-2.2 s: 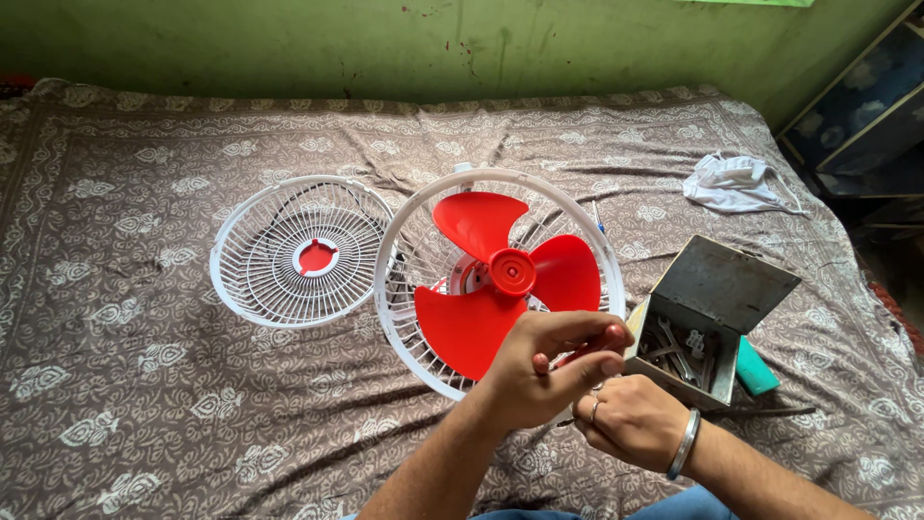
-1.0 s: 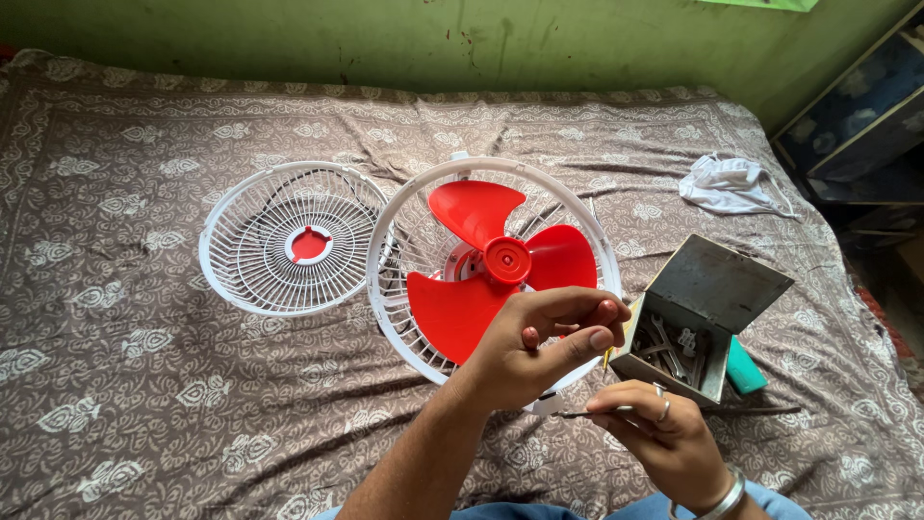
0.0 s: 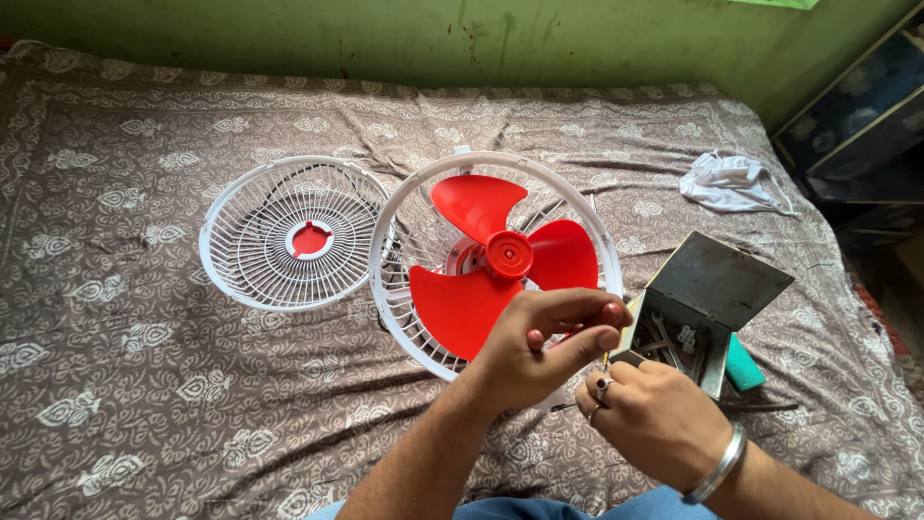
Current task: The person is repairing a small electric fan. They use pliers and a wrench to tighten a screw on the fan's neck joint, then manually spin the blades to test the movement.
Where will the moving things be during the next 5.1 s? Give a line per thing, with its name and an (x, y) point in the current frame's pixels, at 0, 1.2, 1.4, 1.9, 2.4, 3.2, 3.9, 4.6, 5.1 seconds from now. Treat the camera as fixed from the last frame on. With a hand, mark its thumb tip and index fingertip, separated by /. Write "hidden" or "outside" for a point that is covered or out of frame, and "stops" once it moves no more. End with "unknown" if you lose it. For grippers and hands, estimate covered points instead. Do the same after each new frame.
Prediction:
red-handled pliers: (575, 329) (536, 317) (541, 318) (542, 312) (547, 319) (556, 300) (601, 318) (610, 324) (622, 328)
left hand: (611, 339)/(623, 314) (547, 263)/(564, 249) (549, 264)/(566, 255) (542, 261)/(558, 251) (554, 266)/(569, 255) (586, 293)/(603, 252) (617, 331)/(639, 275) (624, 336)/(650, 282) (617, 334)/(645, 279)
right hand: (595, 411)/(594, 399) (564, 412)/(602, 415) (561, 411)/(591, 418) (569, 404)/(600, 412) (566, 405)/(596, 411) (595, 384)/(622, 396) (585, 351)/(624, 367) (590, 356)/(635, 376) (593, 360)/(635, 378)

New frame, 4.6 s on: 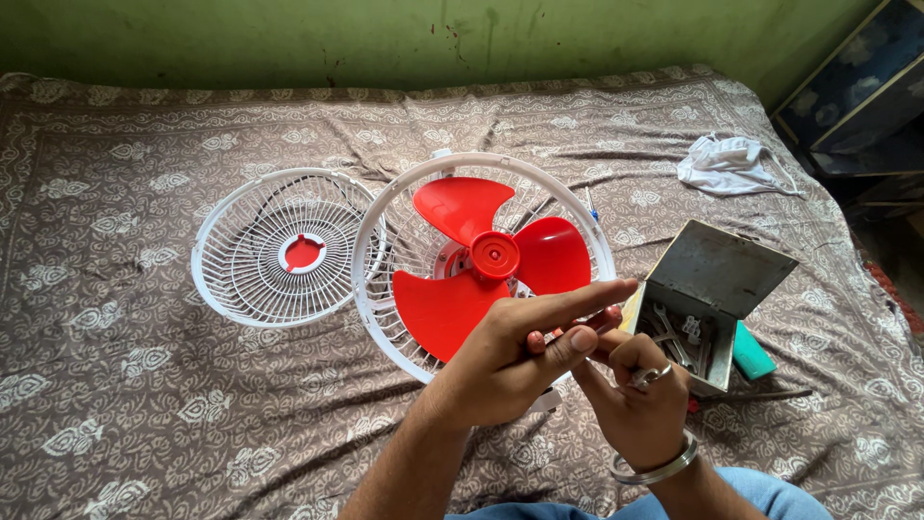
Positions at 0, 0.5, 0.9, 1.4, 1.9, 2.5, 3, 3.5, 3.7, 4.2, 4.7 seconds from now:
red-handled pliers: (580, 328) (594, 331) (595, 329) (598, 333) (599, 333) (598, 339) (571, 343) (523, 347) (528, 345) (578, 343) (574, 353)
small steel wrench: hidden hidden hidden hidden hidden hidden hidden (603, 378) (598, 379) (593, 386) (592, 404)
left hand: (594, 340)/(620, 280) (588, 338)/(615, 278) (599, 337)/(625, 285) (594, 340)/(623, 278) (572, 357)/(627, 283) (615, 349)/(641, 307) (606, 363)/(608, 322) (529, 354)/(541, 320) (561, 346)/(569, 314) (626, 337)/(627, 306) (637, 313)/(634, 297)
right hand: (574, 358)/(621, 376) (576, 361)/(620, 377) (579, 362)/(624, 379) (578, 361)/(620, 383) (582, 363)/(623, 381) (583, 367)/(619, 379) (582, 388)/(596, 357) (577, 379)/(587, 362) (571, 379)/(584, 362) (570, 408)/(590, 374) (609, 412)/(598, 395)

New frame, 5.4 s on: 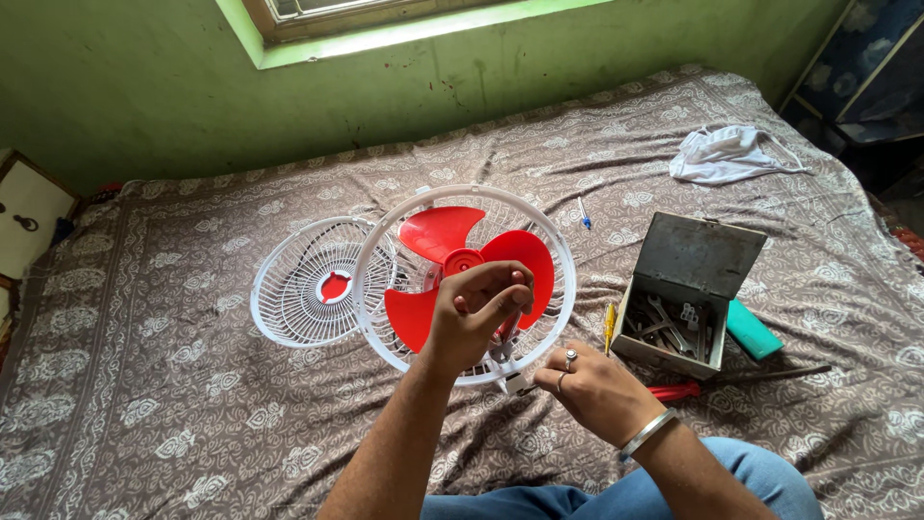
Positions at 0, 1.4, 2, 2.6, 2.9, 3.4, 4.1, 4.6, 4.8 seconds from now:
left hand: (523, 291)/(528, 282) (509, 282)/(519, 271) (515, 287)/(522, 272) (516, 286)/(522, 271) (518, 290)/(523, 277) (513, 290)/(516, 278) (518, 291)/(520, 272) (497, 288)/(505, 275) (501, 295)/(509, 280)
right hand: (548, 388)/(535, 379) (539, 384)/(535, 367) (535, 384)/(536, 372) (539, 381)/(548, 370) (546, 381)/(545, 374) (541, 383)/(547, 376) (543, 387)/(546, 383) (548, 389)/(553, 384) (552, 390)/(554, 382)

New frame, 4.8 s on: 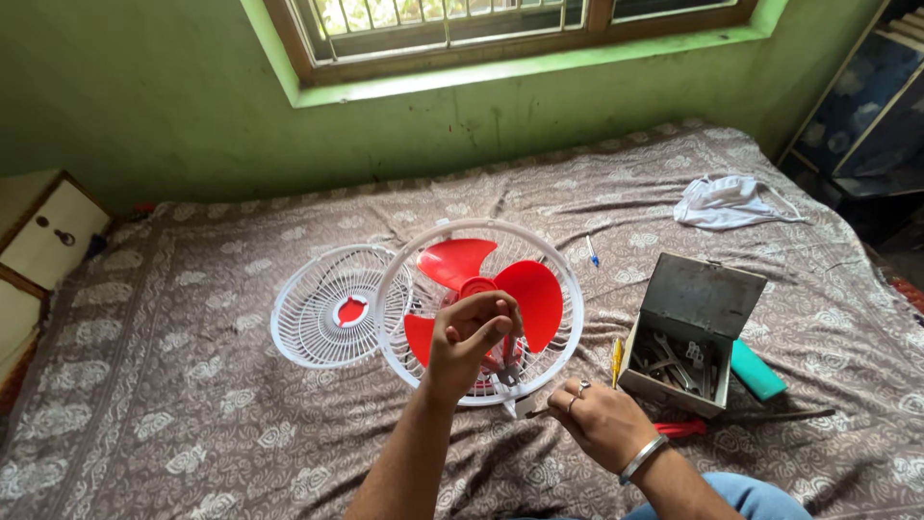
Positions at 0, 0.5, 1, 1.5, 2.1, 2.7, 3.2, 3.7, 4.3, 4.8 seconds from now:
white fan with red blades: (479, 311) (479, 311) (479, 311) (479, 311) (468, 309) (464, 310) (459, 311) (457, 310) (452, 310) (460, 310)
red-handled pliers: (504, 355) (502, 351) (480, 446) (617, 450) (636, 369) (507, 356) (520, 363) (594, 425) (577, 422) (577, 422)
small steel wrench: (540, 413) (540, 417) hidden hidden (546, 440) stops
left hand: (508, 319)/(515, 306) (506, 300)/(516, 279) (512, 444)/(530, 425) (598, 487)/(575, 446) (536, 406)/(530, 399) (532, 409)/(533, 401) (525, 407)/(528, 401) (528, 406)/(523, 404) (522, 414)/(520, 407) (525, 417)/(517, 416)
right hand: (552, 415)/(554, 408) (552, 423)/(548, 416) (565, 453)/(555, 419) (586, 471)/(565, 456) (607, 370)/(606, 373) (507, 383)/(514, 362) (520, 385)/(516, 369) (610, 449)/(604, 428) (535, 381)/(521, 370) (536, 378)/(520, 384)

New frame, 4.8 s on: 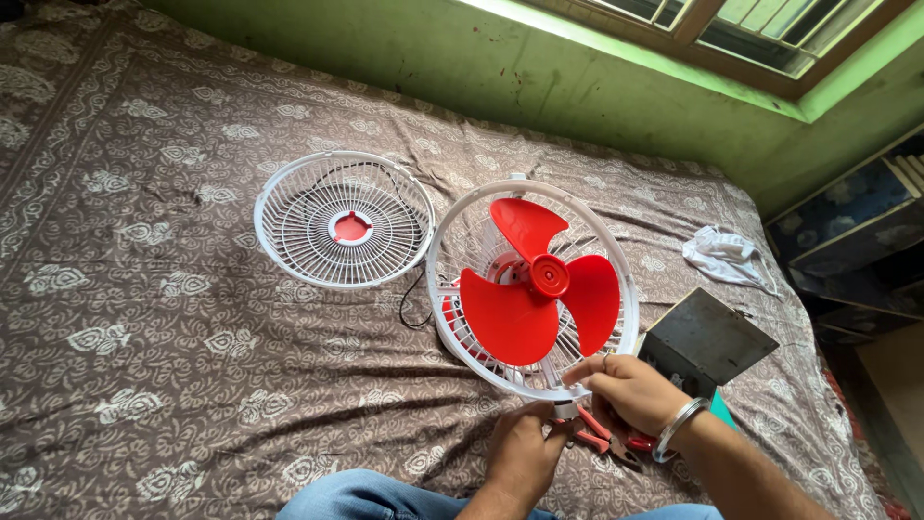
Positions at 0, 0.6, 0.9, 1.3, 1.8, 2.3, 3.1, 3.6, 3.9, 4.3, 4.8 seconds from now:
white fan with red blades: (537, 287) (545, 296) (548, 297) (547, 301) (533, 292) (530, 280) (592, 298) (589, 282) (593, 284) stops
left hand: (579, 423)/(562, 417) (583, 432)/(570, 419) (584, 434)/(579, 421) (583, 436)/(573, 425) (554, 421)/(567, 427) (507, 374)/(500, 370) (489, 256)/(497, 259) (468, 301)/(466, 298) (470, 304)/(463, 304) (478, 326)/(466, 309) (512, 334)/(489, 300)
right hand: (592, 384)/(564, 382) (559, 392)/(571, 387) (564, 392)/(573, 388) (565, 394)/(578, 390) (547, 382)/(557, 383) (589, 299)/(593, 306) (604, 387)/(614, 367) (631, 361)/(641, 343) (545, 306)/(537, 291) (502, 315)/(493, 300) (500, 315)/(494, 308)

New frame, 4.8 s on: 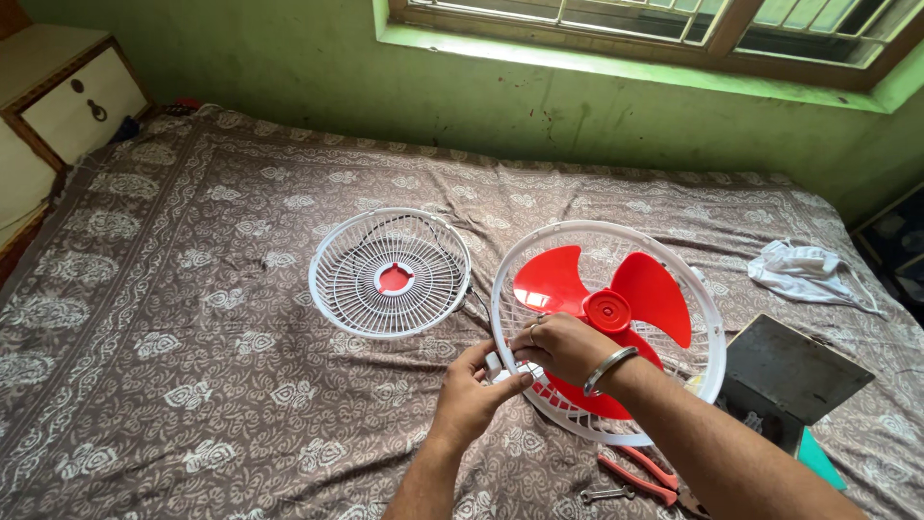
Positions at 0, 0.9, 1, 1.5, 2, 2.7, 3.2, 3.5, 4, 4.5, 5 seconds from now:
left hand: (529, 378)/(509, 343) (534, 388)/(510, 345) (534, 388)/(510, 345) (536, 389)/(511, 344) (487, 369)/(485, 366) (495, 370)/(491, 370) (495, 371)/(492, 366) (497, 372)/(493, 365) (535, 383)/(515, 342) (534, 390)/(518, 345) (525, 385)/(505, 344)

